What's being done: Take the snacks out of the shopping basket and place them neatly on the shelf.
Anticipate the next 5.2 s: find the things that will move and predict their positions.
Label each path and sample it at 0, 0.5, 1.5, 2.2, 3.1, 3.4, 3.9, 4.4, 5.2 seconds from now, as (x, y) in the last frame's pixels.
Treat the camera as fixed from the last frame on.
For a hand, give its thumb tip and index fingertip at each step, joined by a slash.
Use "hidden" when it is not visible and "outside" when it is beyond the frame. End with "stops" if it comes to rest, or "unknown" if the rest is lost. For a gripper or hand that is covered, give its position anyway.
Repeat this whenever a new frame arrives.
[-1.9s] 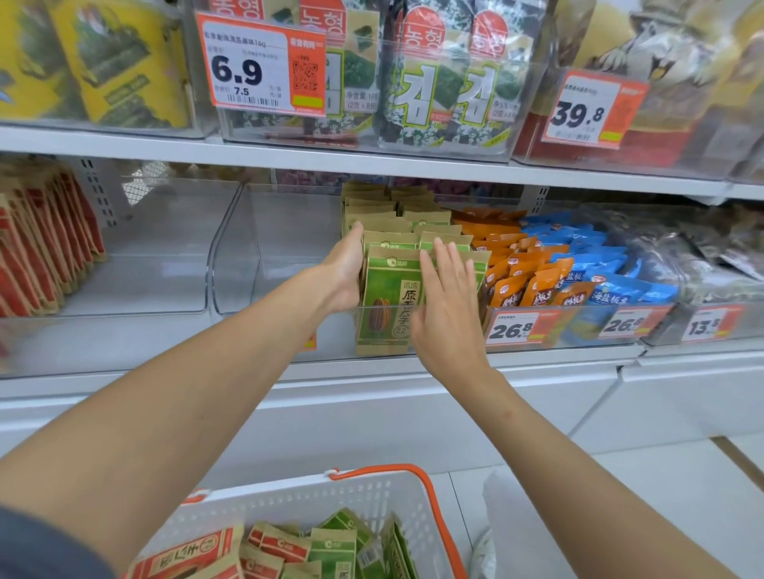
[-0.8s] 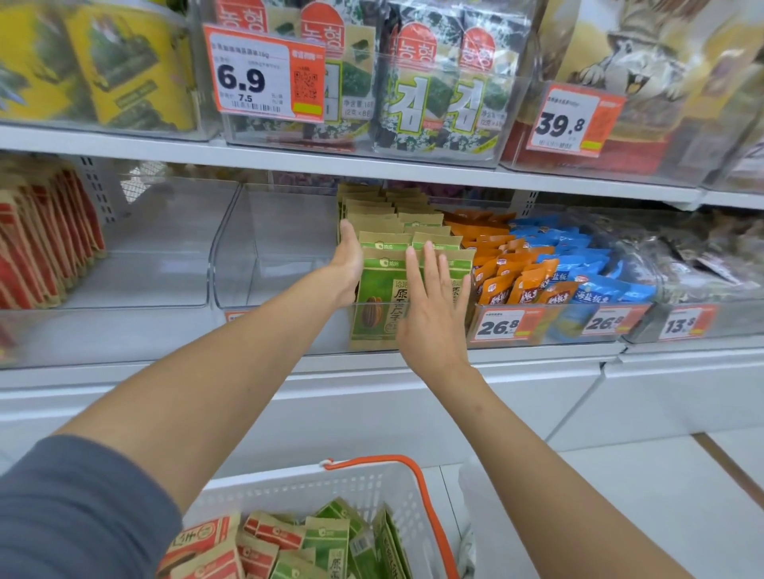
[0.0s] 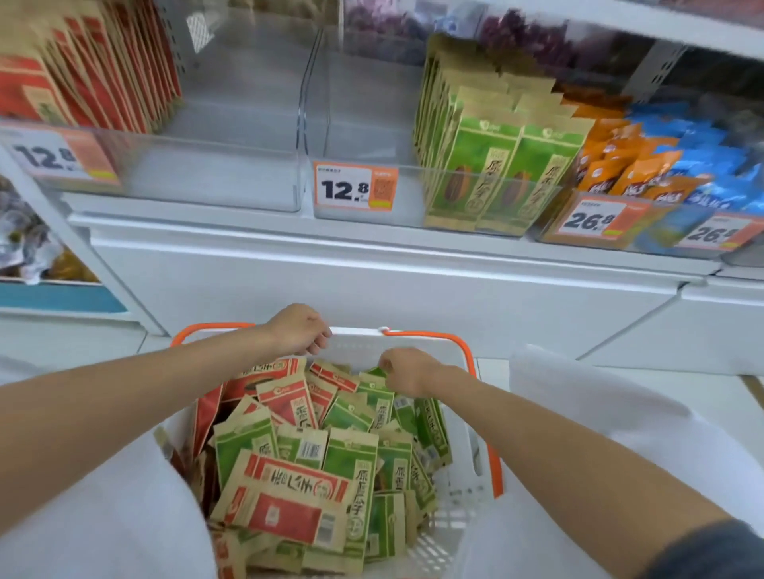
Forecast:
green sunflower seed packet: (350, 475) (352, 430) (407, 115) (406, 75) (405, 88) (408, 88) (404, 86) stops
left hand: (324, 327)/(329, 340) (326, 344)/(328, 347) (381, 142)/(388, 120) (392, 73)/(382, 73) (382, 97)/(384, 81) (388, 90)/(380, 81) (385, 94)/(376, 99) (367, 147)/(365, 139) (306, 375)/(311, 371)
right hand: (392, 377)/(384, 368) (360, 385)/(358, 388) (420, 97)/(422, 63) (418, 48)/(414, 16) (427, 55)/(423, 51) (428, 37)/(424, 45) (417, 36)/(418, 20) (404, 103)/(393, 105) (363, 429)/(357, 414)

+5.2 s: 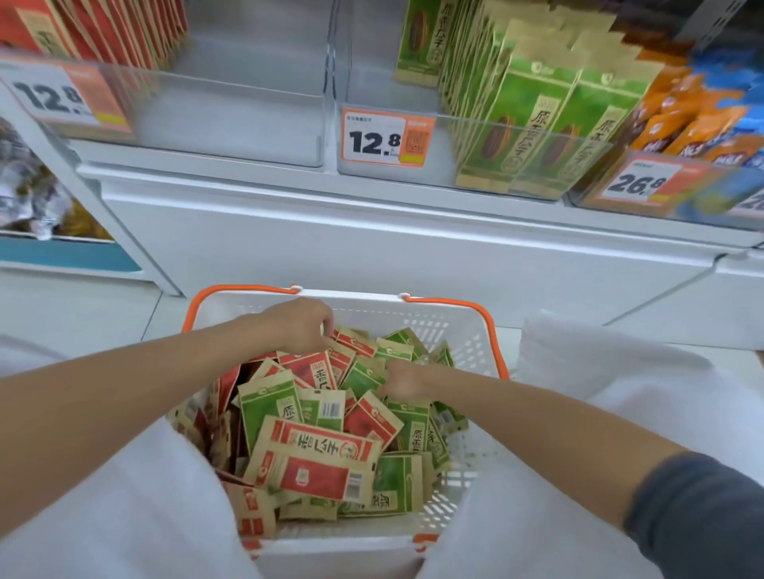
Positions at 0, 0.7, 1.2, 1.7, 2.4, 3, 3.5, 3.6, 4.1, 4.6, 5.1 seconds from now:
green sunflower seed packet: (364, 377) (364, 377) (393, 312) (375, 279) (424, 25) (415, 13) (427, 36) stops
left hand: (328, 340)/(332, 335) (333, 338)/(338, 337) (337, 327)/(342, 300) (362, 268)/(369, 263) (396, 11)/(406, 1) (391, 2)/outside (419, 52)/(399, 35) (421, 50)/(399, 32) (424, 44)/(389, 41) (391, 169)/(393, 169) (330, 328)/(332, 326)
right hand: (383, 394)/(375, 379) (390, 377)/(394, 360) (412, 283)/(417, 296) (401, 238)/(400, 242) (504, 102)/(501, 104) (512, 108)/(512, 109) (510, 110)/(512, 105) (510, 110)/(512, 105) (511, 111)/(507, 113) (463, 217)/(448, 208) (426, 381)/(421, 386)

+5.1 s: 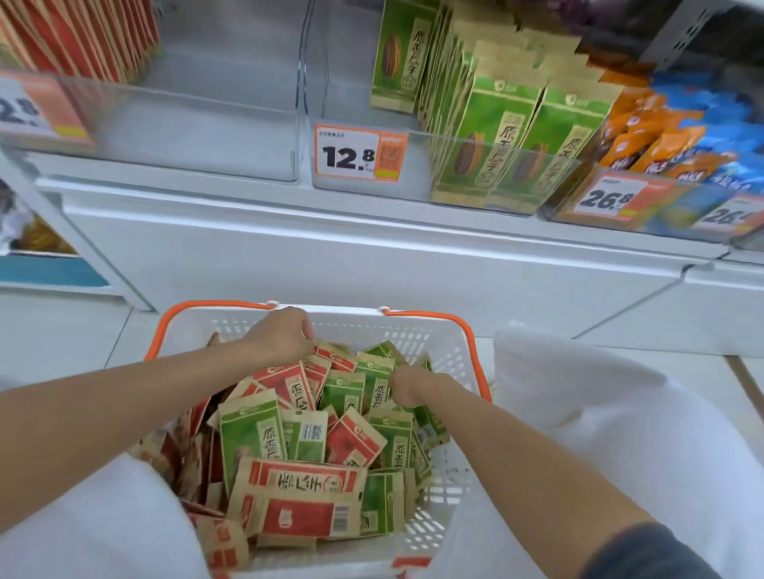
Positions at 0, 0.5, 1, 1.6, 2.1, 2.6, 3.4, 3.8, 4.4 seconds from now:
green sunflower seed packet: (392, 437) (381, 412) (384, 279) (412, 16) (398, 50) (404, 57) (410, 131) stops
left hand: (307, 344)/(309, 342) (315, 352)/(322, 349) (366, 272)/(371, 263) (381, 15)/(385, 16) (369, 52)/(381, 48) (403, 61)/(377, 45) (401, 137)/(400, 132) (316, 320)/(318, 323) (310, 350)/(313, 359)
right hand: (407, 395)/(402, 400) (389, 377)/(389, 386) (409, 222)/(406, 239) (482, 152)/(482, 148) (474, 159)/(476, 146) (479, 160)/(477, 143) (454, 219)/(443, 195) (407, 334)/(395, 329) (391, 422)/(389, 418)

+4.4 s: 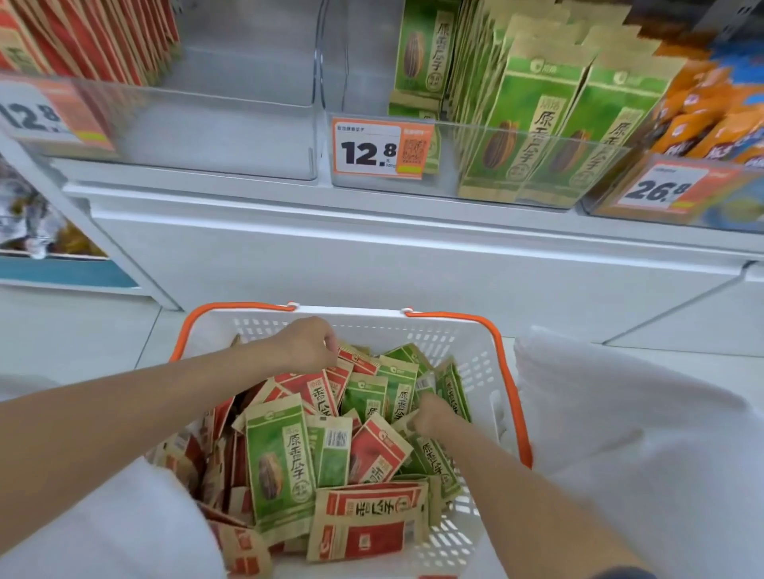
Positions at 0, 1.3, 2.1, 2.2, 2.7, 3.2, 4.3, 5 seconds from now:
green sunflower seed packet: (427, 454) (407, 276) (431, 93) (433, 95) (440, 71) (440, 58) (436, 41) (430, 53)
left hand: (331, 354)/(334, 363) (402, 264)/(403, 249) (430, 101)/(395, 103) (426, 104)/(397, 108) (423, 93)/(428, 91) (429, 64)/(418, 43) (441, 77)/(410, 41) (410, 111)/(386, 65)
right hand: (415, 427)/(413, 422) (435, 232)/(437, 221) (529, 139)/(524, 101) (526, 140)/(522, 103) (511, 156)/(506, 122) (506, 162)/(505, 133) (508, 152)/(498, 133) (504, 156)/(499, 131)

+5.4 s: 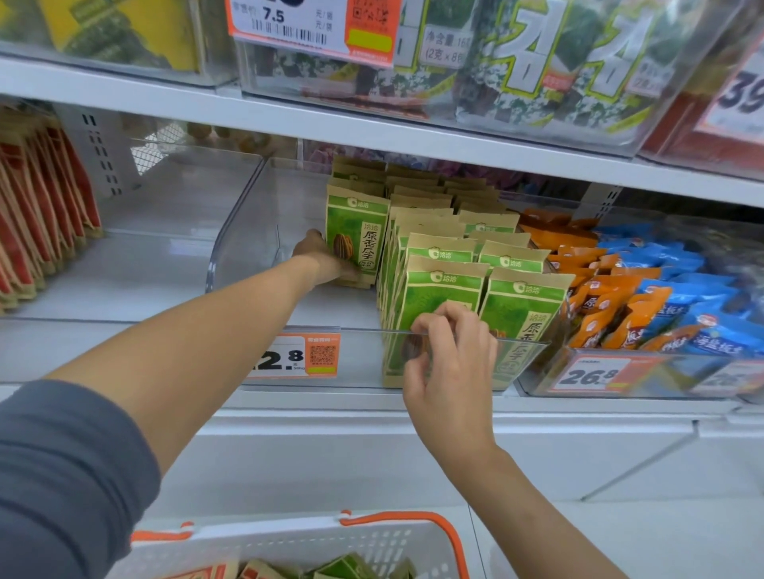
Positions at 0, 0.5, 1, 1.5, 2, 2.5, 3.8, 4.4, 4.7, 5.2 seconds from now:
green sunflower seed packet: (355, 236) (355, 236) (350, 263) (341, 321) (341, 321) (341, 321) hidden hidden hidden hidden
green sunflower seed packet: hidden hidden hidden outside outside outside (333, 276) (340, 267) (350, 258) (357, 237)
left hand: (367, 274)/(331, 247) (363, 281)/(335, 244) (364, 281)/(312, 254) (314, 395)/(302, 395) outside outside (329, 276)/(321, 289) (344, 290)/(318, 276) (351, 279)/(325, 247) (356, 265)/(298, 207)
right hand: (425, 358)/(418, 331) (425, 360)/(417, 331) (425, 362)/(418, 332) (371, 461)/(358, 433) outside outside (424, 371)/(422, 310) (414, 375)/(411, 321) (411, 375)/(409, 323) (406, 377)/(401, 334)

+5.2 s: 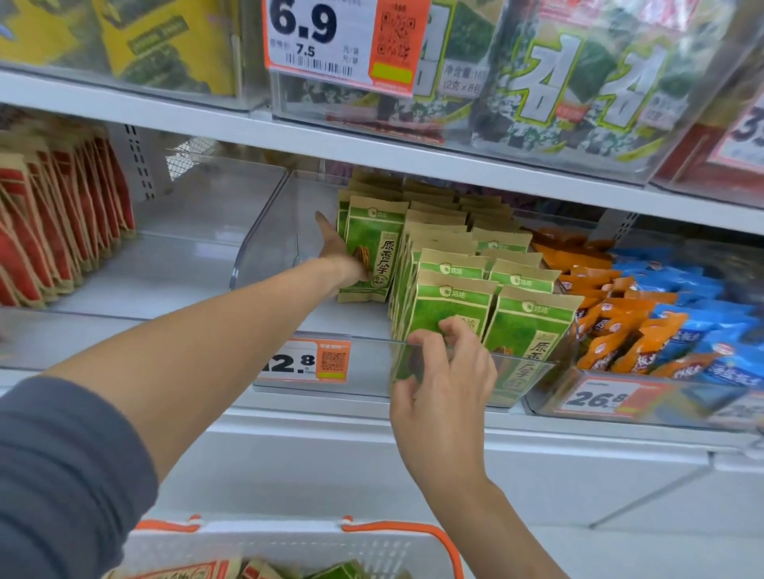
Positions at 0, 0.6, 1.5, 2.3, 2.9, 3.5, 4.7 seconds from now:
red sunflower seed packet: outside outside outside outside (212, 517) (63, 302) (148, 193)
left hand: (370, 276)/(317, 218) (371, 291)/(342, 231) (264, 488)/(256, 492) outside/(235, 538) (193, 503)/(209, 486) (32, 272)/(54, 257) (129, 227)/(122, 189)
right hand: (413, 389)/(410, 346) (413, 389)/(409, 346) (335, 499)/(318, 481) (288, 577)/outside (234, 536)/(259, 494) (107, 331)/(106, 319) (173, 213)/(180, 199)

